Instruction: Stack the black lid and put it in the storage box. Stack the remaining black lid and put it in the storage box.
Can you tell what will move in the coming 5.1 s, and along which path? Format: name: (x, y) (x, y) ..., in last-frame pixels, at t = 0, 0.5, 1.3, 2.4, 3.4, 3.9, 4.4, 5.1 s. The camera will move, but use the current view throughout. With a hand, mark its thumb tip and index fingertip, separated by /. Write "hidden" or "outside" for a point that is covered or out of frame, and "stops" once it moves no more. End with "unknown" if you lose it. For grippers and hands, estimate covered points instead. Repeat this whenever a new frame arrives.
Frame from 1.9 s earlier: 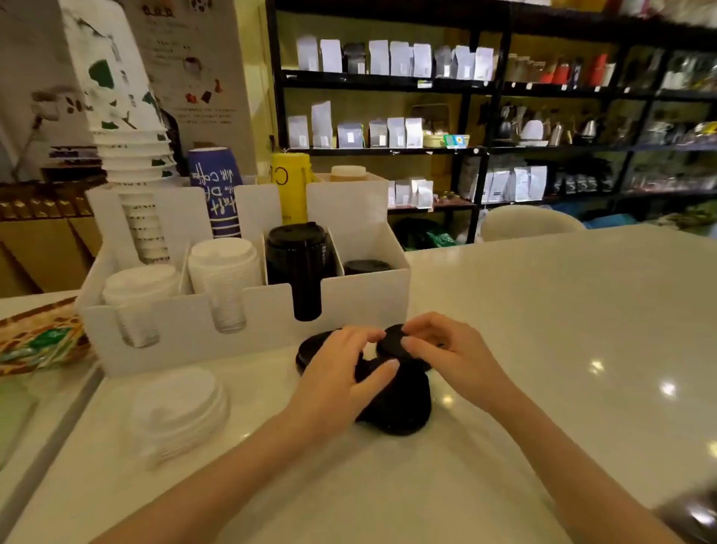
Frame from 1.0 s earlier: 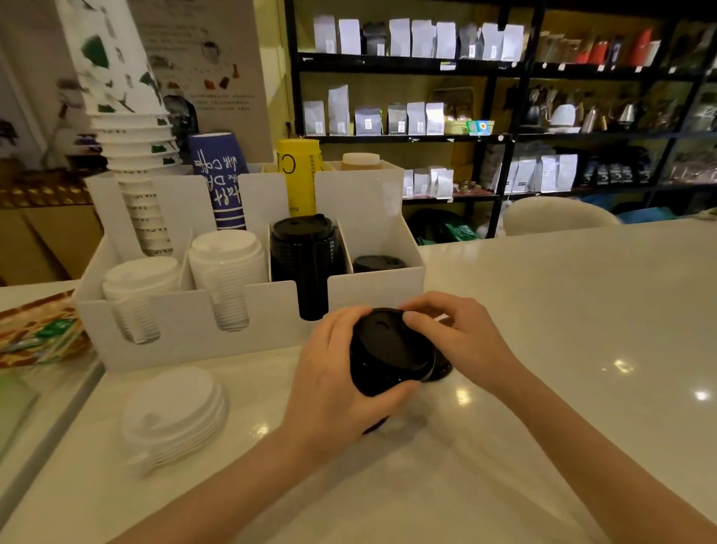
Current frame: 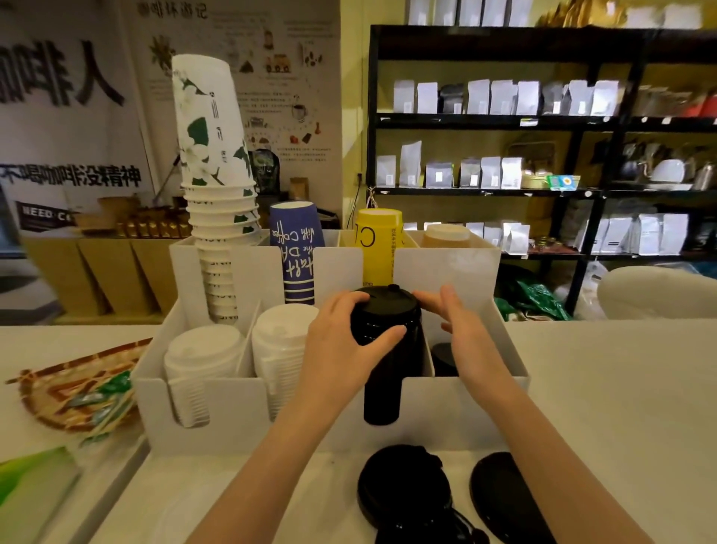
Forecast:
black cup lid: (385, 304) (381, 310) (379, 318) hidden hidden hidden hidden hidden
black cup lid: (403, 485) (403, 485) (403, 485) (406, 329) (378, 301) (378, 305) (385, 307) (379, 307)
left hand: (403, 325)/(375, 287) (393, 329)/(371, 290) (429, 496)/(418, 429) (435, 368)/(384, 300) (384, 317)/(357, 278) (381, 321)/(360, 283) (394, 324)/(391, 294) outside/(425, 502)
right hand: (448, 285)/(409, 282) (429, 292)/(414, 313) (459, 420)/(433, 406) (482, 315)/(443, 299) (439, 292)/(415, 276) (420, 311)/(406, 295) (433, 371)/(432, 320) outside/(460, 524)

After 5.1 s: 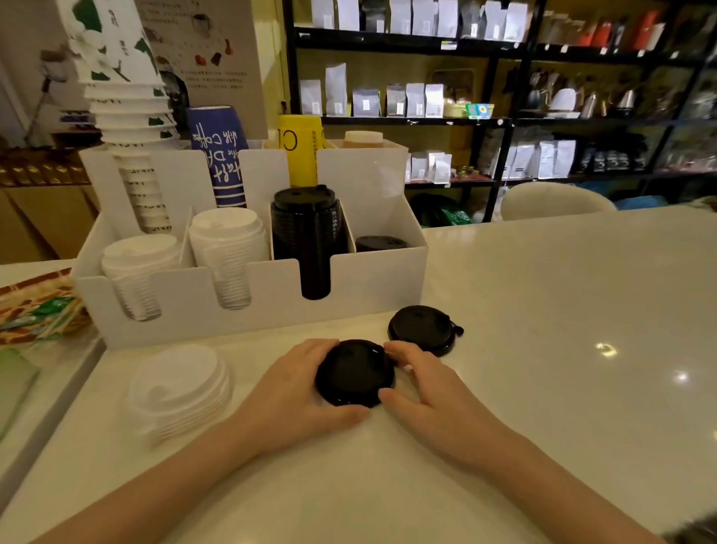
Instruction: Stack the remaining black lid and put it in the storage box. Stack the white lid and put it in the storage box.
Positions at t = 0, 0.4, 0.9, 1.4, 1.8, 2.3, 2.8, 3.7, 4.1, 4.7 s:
black cup lid: (355, 372) (357, 359) (335, 229) (309, 188) (307, 194) (308, 194) (306, 192) (306, 192) (306, 192) hidden
black cup lid: (422, 330) (422, 330) (422, 330) (422, 330) (422, 330) (422, 330) (422, 330) (426, 315) (400, 224) (304, 170)
left hand: (373, 410)/(352, 334) (377, 391)/(353, 321) (356, 248)/(321, 187) (323, 194)/(294, 155) (321, 201)/(297, 168) (321, 204)/(294, 170) (402, 240)/(405, 222) (440, 340)/(428, 292) (422, 250)/(398, 198) (326, 188)/(290, 155)
right hand: (377, 384)/(375, 336) (383, 365)/(382, 329) (373, 218)/(367, 191) (332, 194)/(325, 161) (320, 209)/(312, 174) (332, 215)/(326, 176) (436, 290)/(427, 264) (439, 323)/(432, 301) (423, 228)/(416, 208) (334, 175)/(321, 150)

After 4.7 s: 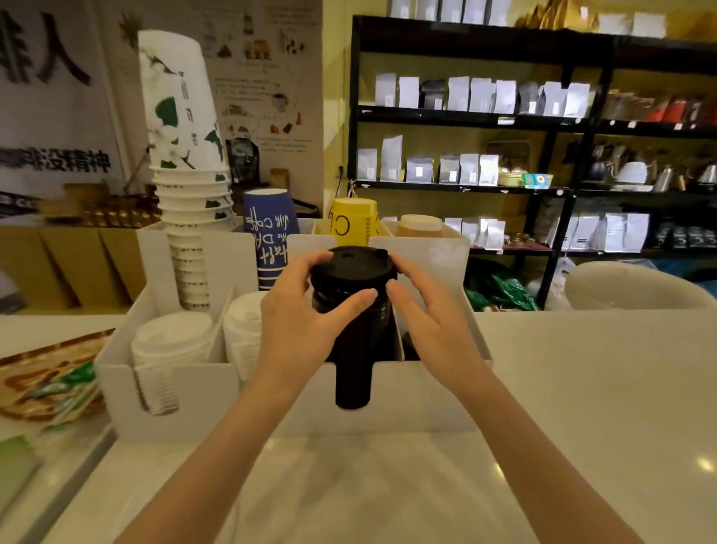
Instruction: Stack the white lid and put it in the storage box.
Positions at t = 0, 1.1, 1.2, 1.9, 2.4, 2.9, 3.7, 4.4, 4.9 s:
black cup lid: (353, 269) (352, 284) stops
small stack of white lids: (185, 516) (185, 516) (185, 516) (185, 516) (161, 531) (157, 528) (154, 306) (166, 323) (166, 324)
left hand: (376, 295)/(340, 253) (369, 304)/(330, 262) (368, 304)/(331, 265) (240, 319)/(245, 306) (154, 487)/(166, 448) outside/(160, 443) (176, 322)/(142, 277) (184, 340)/(157, 299) (186, 349)/(160, 301)
right hand: (387, 279)/(374, 248) (382, 294)/(375, 265) (381, 295)/(376, 264) (297, 371)/(291, 327) outside/(201, 462) outside/(187, 470) (192, 296)/(194, 273) (194, 315)/(195, 297) (190, 327)/(198, 313)

